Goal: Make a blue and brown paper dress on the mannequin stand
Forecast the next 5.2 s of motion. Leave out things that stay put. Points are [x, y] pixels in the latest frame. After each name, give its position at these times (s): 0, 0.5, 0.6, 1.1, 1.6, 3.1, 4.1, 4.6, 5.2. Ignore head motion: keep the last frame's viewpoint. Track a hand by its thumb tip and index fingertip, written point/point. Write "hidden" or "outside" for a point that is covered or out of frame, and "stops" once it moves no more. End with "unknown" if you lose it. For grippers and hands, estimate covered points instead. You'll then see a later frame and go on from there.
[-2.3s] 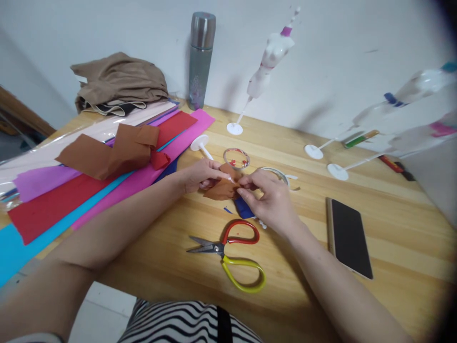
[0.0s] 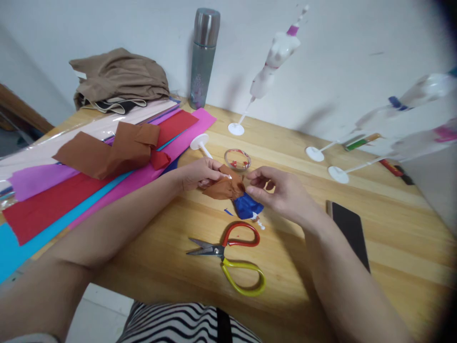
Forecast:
mini mannequin with blue and brown paper dress: [233, 191] [232, 188] [231, 188] [234, 188] [226, 189] [222, 188] [224, 188] [232, 191] [229, 189]
left hand: [231, 181]/[226, 185] [229, 181]/[220, 185] [229, 182]/[219, 185] [231, 181]/[227, 184] [228, 180]/[216, 179] [218, 182]/[217, 180] [231, 159]/[214, 175] [234, 176]/[208, 176] [228, 150]/[215, 172]
right hand: [246, 188]/[249, 184] [236, 185]/[239, 189] [233, 184]/[237, 189] [240, 195]/[241, 189] [231, 179]/[230, 186] [230, 181]/[232, 186] [228, 179]/[233, 185] [246, 196]/[258, 200] [233, 199]/[250, 212]

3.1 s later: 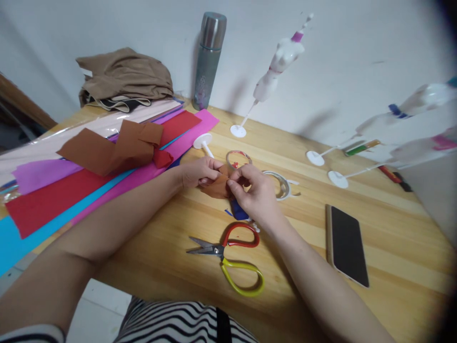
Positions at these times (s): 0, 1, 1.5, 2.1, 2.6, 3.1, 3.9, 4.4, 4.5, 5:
mini mannequin with blue and brown paper dress: [224, 189] [226, 189] [233, 191] [231, 190] [231, 189] [245, 183] [281, 144] [317, 162] [319, 160] [308, 161]
left hand: [220, 182]/[219, 180] [234, 160]/[216, 175] [236, 177]/[211, 176] [231, 151]/[217, 172] [224, 139]/[219, 165] [206, 161]/[215, 161] [240, 174]/[234, 180] [242, 168]/[239, 173] [249, 177]/[243, 184] [279, 193]/[253, 200]
right hand: [231, 182]/[234, 186] [230, 179]/[234, 185] [247, 197]/[259, 202] [234, 200]/[251, 213] [235, 201]/[241, 200] [263, 189]/[270, 187] [319, 158]/[307, 143] [325, 148]/[323, 142] [328, 146]/[327, 143] [323, 146]/[315, 135]

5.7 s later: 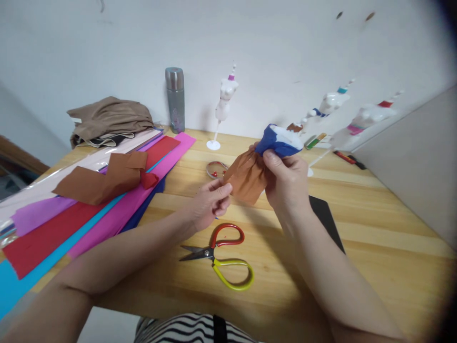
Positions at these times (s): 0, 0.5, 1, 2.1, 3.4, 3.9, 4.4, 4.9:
mini mannequin with blue and brown paper dress: [257, 162] [255, 163] [255, 163] [247, 167] [248, 164] [254, 166] stops
left hand: [240, 186]/[227, 189] [238, 185]/[227, 187] [230, 180]/[223, 189] [232, 182]/[229, 183] [228, 178]/[228, 176] [228, 177]/[220, 184] [227, 173]/[224, 182] [224, 178]/[219, 174]
right hand: [260, 152]/[259, 148] [261, 154]/[261, 149] [260, 154]/[260, 149] [252, 161]/[254, 163] [252, 167]/[254, 146] [255, 156]/[261, 147] stops

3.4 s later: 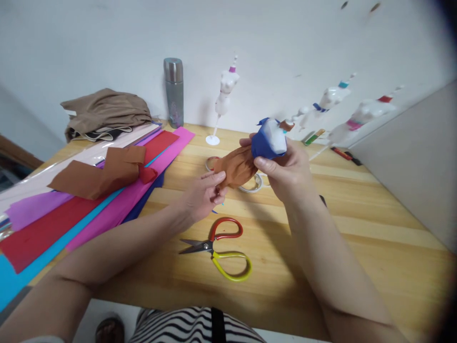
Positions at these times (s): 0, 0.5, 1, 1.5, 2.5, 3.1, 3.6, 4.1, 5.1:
left hand: [228, 173]/[227, 171] [228, 171]/[220, 178] [227, 167]/[224, 176] [224, 172]/[219, 169] [226, 165]/[225, 173] [233, 172]/[227, 182] [233, 173]/[228, 179] [239, 177]/[229, 185] [230, 172]/[230, 179]
right hand: [253, 160]/[255, 140] [256, 150]/[262, 141] [257, 147]/[260, 140] [257, 147]/[263, 139] [234, 169]/[252, 137] [238, 171]/[252, 145] [240, 169]/[249, 147] [241, 160]/[248, 147] [257, 153]/[262, 144]

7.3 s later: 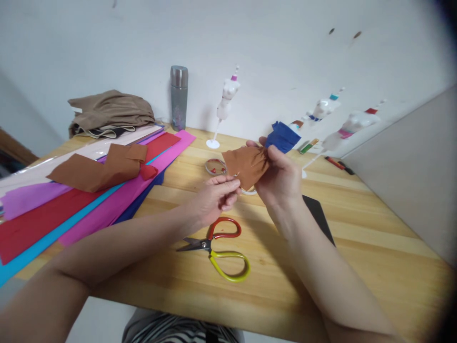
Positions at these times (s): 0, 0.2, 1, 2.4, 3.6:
mini mannequin with blue and brown paper dress: [261, 155] [261, 154] [261, 155] [263, 159] [249, 164]
left hand: [245, 181]/[235, 186] [237, 176]/[229, 179] [232, 175]/[231, 178] [230, 157]/[233, 178] [253, 152]/[248, 159]
right hand: [268, 144]/[262, 142] [268, 145]/[263, 142] [268, 146]/[263, 142] [272, 150]/[263, 139] [255, 152]/[247, 145]

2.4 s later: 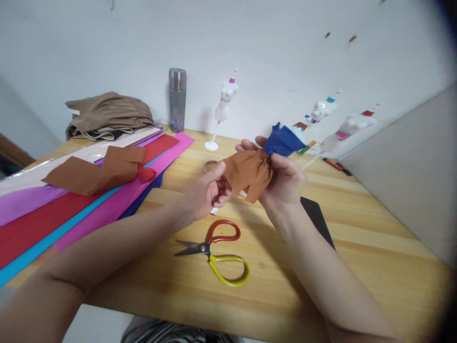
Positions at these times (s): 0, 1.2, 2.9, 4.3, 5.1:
mini mannequin with blue and brown paper dress: [261, 162] [247, 167] [227, 149] [256, 163] [274, 159]
left hand: [228, 160]/[232, 181] [251, 155]/[246, 163] [231, 137]/[227, 146] [257, 151]/[257, 146] [242, 162]/[245, 168]
right hand: [271, 153]/[262, 142] [253, 155]/[245, 148] [244, 170]/[237, 169] [264, 156]/[261, 143] [293, 154]/[279, 139]

